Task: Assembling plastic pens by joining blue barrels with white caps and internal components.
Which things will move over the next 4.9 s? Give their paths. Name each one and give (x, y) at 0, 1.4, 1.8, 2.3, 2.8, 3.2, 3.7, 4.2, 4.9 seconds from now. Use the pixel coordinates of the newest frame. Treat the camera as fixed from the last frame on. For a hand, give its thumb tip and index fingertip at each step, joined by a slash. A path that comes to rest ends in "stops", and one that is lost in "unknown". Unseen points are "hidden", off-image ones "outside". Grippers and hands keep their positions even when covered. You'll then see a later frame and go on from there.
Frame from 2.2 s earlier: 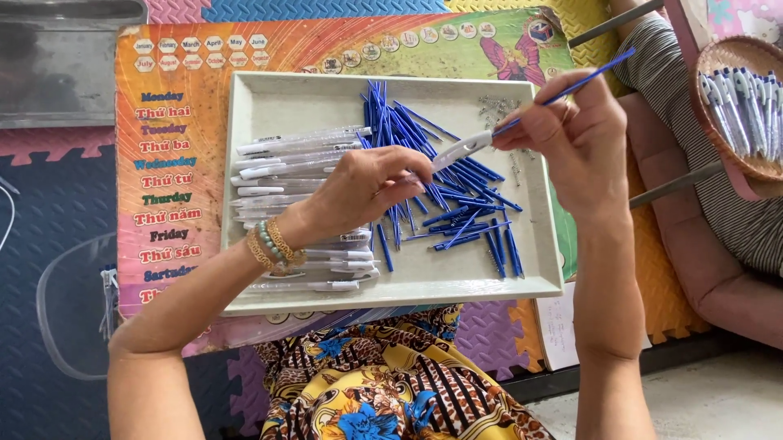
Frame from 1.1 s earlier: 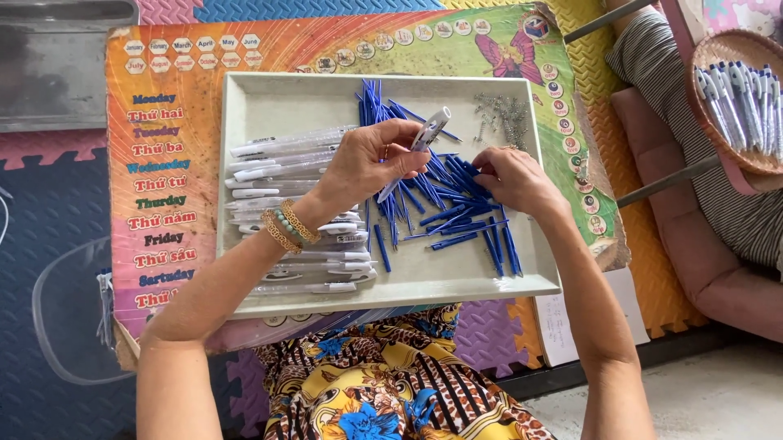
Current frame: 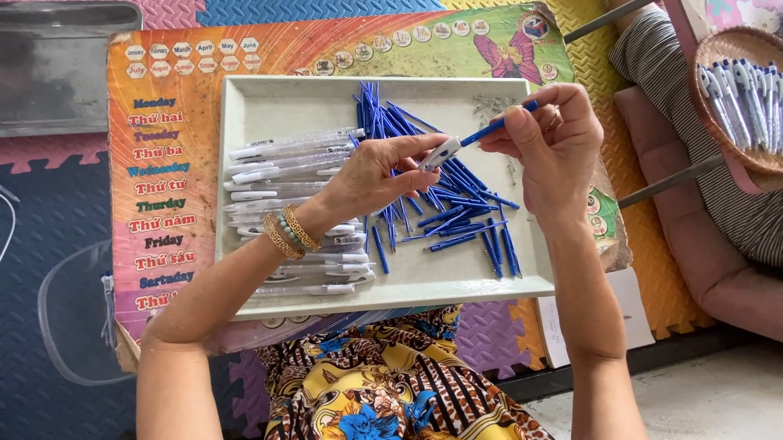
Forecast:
clear pen barrel with white clip: (422, 165) (422, 159) (419, 151) (323, 102) outside (297, 167) (227, 175) (85, 313) hidden
short blue pen plunger: (497, 125) (482, 128) (476, 119) (361, 72) outside (327, 141) (165, 243) (84, 294) hidden
left hand: (435, 174)/(448, 131) (432, 172)/(445, 138) (429, 165)/(441, 136) (320, 126)/(339, 97) (20, 221)/(12, 194) (298, 181)/(307, 153) (219, 185)/(231, 161) (96, 310)/(72, 301) (270, 148)/(273, 120)
right hand: (523, 112)/(537, 103) (479, 124)/(507, 104) (479, 125)/(489, 105) (474, 121)/(481, 96) (410, 121)/(412, 85) (341, 167)/(325, 124) (399, 132)/(385, 103) (438, 130)/(439, 128) (484, 142)/(488, 137)

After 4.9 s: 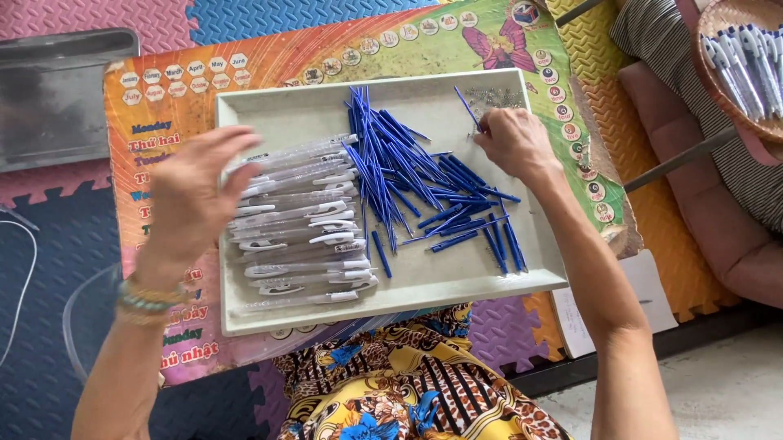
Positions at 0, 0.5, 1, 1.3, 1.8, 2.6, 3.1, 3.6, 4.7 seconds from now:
thin blue ink refill: (471, 114) (429, 124) (499, 122) (485, 127) (472, 133) (463, 141) (459, 130) (488, 114) (483, 167)
small metal spring: hidden hidden (408, 133) (408, 135) (399, 131) (395, 140) (393, 143) (416, 124) (407, 154)
clear pen barrel with white clip: hidden hidden (272, 152) (272, 152) (272, 152) (272, 152) (281, 144) (287, 133) (334, 112)
left hand: (257, 165)/(257, 137) (426, 152)/(431, 134) (384, 119)/(392, 113) (389, 123)/(397, 116) (381, 126)/(391, 120) (373, 137)/(383, 126) (312, 143)/(314, 129) (314, 124)/(323, 111) (294, 87)/(301, 74)
right hand: (480, 138)/(484, 133) (439, 153)/(437, 146) (480, 119)/(483, 115) (466, 127)/(466, 122) (453, 131)/(454, 125) (440, 138)/(441, 134) (436, 130)/(437, 128) (463, 116)/(462, 108) (442, 168)/(460, 157)

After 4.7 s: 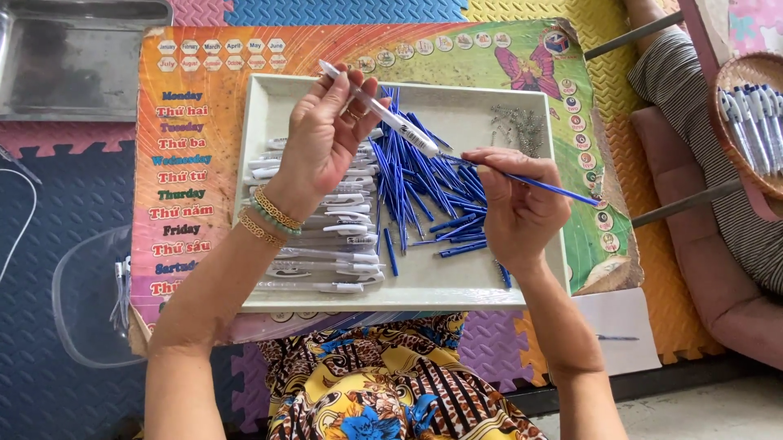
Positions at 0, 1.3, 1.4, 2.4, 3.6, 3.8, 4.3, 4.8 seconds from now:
clear pen barrel with white clip: (378, 109) (406, 153) (404, 151) (416, 158) (424, 175) (422, 176) (422, 172) (420, 168)
short blue pen plunger: hidden hidden hidden (478, 155) (494, 147) (492, 147) (484, 145) (470, 144)
left hand: (340, 81)/(348, 69) (420, 150)/(425, 120) (416, 146)/(423, 115) (446, 165)/(454, 144) (451, 184)/(454, 188) (450, 184)/(455, 188) (447, 183)/(456, 183) (448, 176)/(458, 183)
right hand: (480, 175)/(500, 167) (433, 146)/(432, 143) (438, 148)/(438, 144) (473, 176)/(479, 144) (507, 140)/(506, 124) (502, 144)/(500, 129) (482, 153)/(497, 122) (475, 157)/(475, 125)

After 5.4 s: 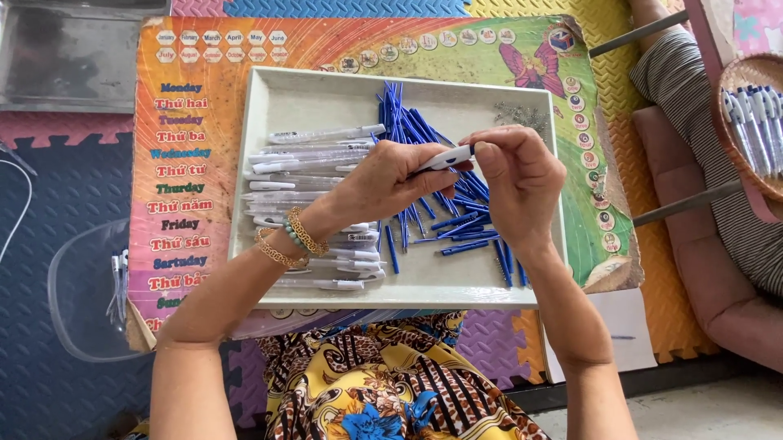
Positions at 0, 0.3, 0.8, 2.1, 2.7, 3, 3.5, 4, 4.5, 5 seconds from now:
clear pen barrel with white clip: (426, 166) (423, 166) (43, 150) hidden hidden hidden hidden hidden hidden hidden
short blue pen plunger: (472, 149) (302, 136) (52, 117) hidden hidden hidden hidden hidden hidden hidden
thin blue ink refill: hidden hidden hidden (531, 156) (590, 156) (562, 158) (556, 158) (531, 145) (515, 139) (534, 136)
small metal spring: hidden hidden hidden hidden hidden (476, 142) (486, 146) (467, 141) (452, 144) (459, 132)
clear pen barrel with white clip: (325, 133) (325, 133) (325, 133) (325, 133) (325, 133) (325, 133) (325, 133) (325, 133) (326, 126) (387, 143)
left hand: (450, 175)/(459, 181) (448, 176)/(459, 179) (66, 159)/(76, 142) (425, 162)/(436, 148) (464, 124)/(471, 121) (464, 127)/(472, 126) (464, 130)/(472, 129) (349, 133)/(343, 118) (337, 129)/(330, 124) (387, 144)/(399, 136)
right hand: (478, 148)/(470, 142) (474, 160)/(464, 138) (468, 148)/(466, 138) (529, 186)/(534, 175) (548, 146)/(559, 145) (526, 149)/(535, 147) (514, 148)/(523, 144) (490, 142)/(492, 137) (486, 135)/(480, 134) (505, 127)/(489, 121)

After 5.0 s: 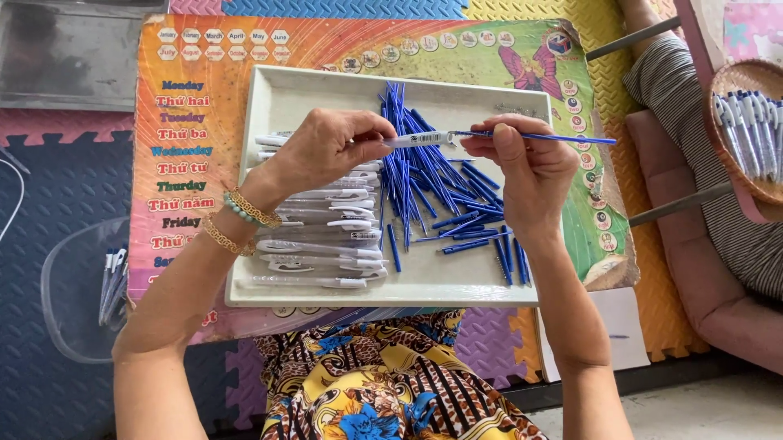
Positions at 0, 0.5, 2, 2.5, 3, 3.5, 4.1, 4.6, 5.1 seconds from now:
thin blue ink refill: (533, 137) (520, 120) hidden hidden hidden hidden hidden hidden hidden
clear pen barrel with white clip: (389, 143) (394, 145) (418, 141) (434, 154) (432, 163) (433, 161) (438, 161) (436, 156) (364, 114)
short blue pen plunger: hidden hidden (491, 155) (491, 145) (526, 132) (518, 131) (511, 135) (501, 126) (400, 89)
left hand: (388, 144)/(399, 136) (401, 153)/(412, 134) (420, 145)/(438, 121) (457, 165)/(464, 154) (454, 171)/(470, 147) (443, 172)/(466, 132) (445, 173)/(467, 136) (446, 169)/(467, 136) (358, 129)/(377, 121)
right hand: (505, 128)/(490, 122) (477, 123)/(463, 117) (490, 161)/(491, 142) (501, 141)/(505, 123) (553, 122)/(561, 116) (529, 121)/(532, 110) (508, 128)/(516, 124) (504, 136)/(508, 111) (530, 127)/(536, 101)

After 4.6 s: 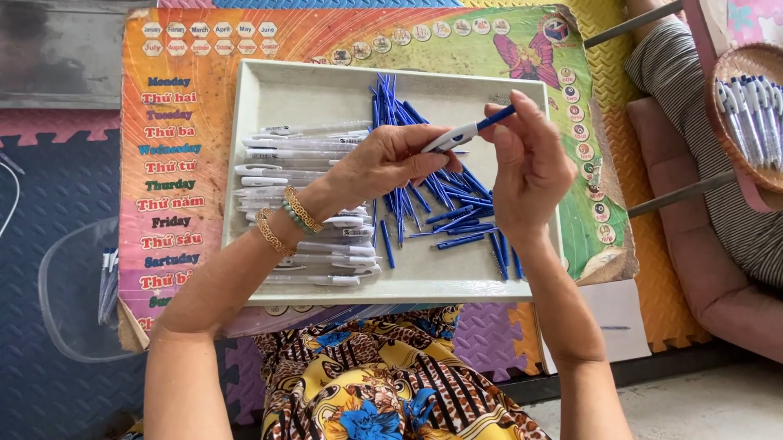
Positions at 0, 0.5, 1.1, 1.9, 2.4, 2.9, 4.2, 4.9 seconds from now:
clear pen barrel with white clip: (428, 149) (353, 108) (346, 144) (28, 215) hidden hidden hidden hidden
short blue pen plunger: (494, 117) (390, 81) (387, 118) (34, 186) hidden hidden hidden hidden
thin blue ink refill: hidden hidden hidden hidden (478, 118) (584, 126) (577, 143) (553, 147)
small metal spring: hidden hidden hidden hidden hidden (489, 129) (503, 142) (499, 145)
left hand: (439, 162)/(461, 128) (348, 123)/(368, 115) (355, 169)/(370, 136) (40, 225)/(33, 209) (44, 238)/(23, 220) (456, 116)/(478, 116) (498, 137)/(509, 136) (431, 122)/(442, 114)
right hand: (497, 128)/(501, 102) (524, 118)/(530, 91) (394, 144)/(390, 103) (444, 128)/(438, 111) (497, 140)/(491, 132) (546, 145)/(551, 137) (543, 142)/(546, 136) (518, 148)/(524, 140)

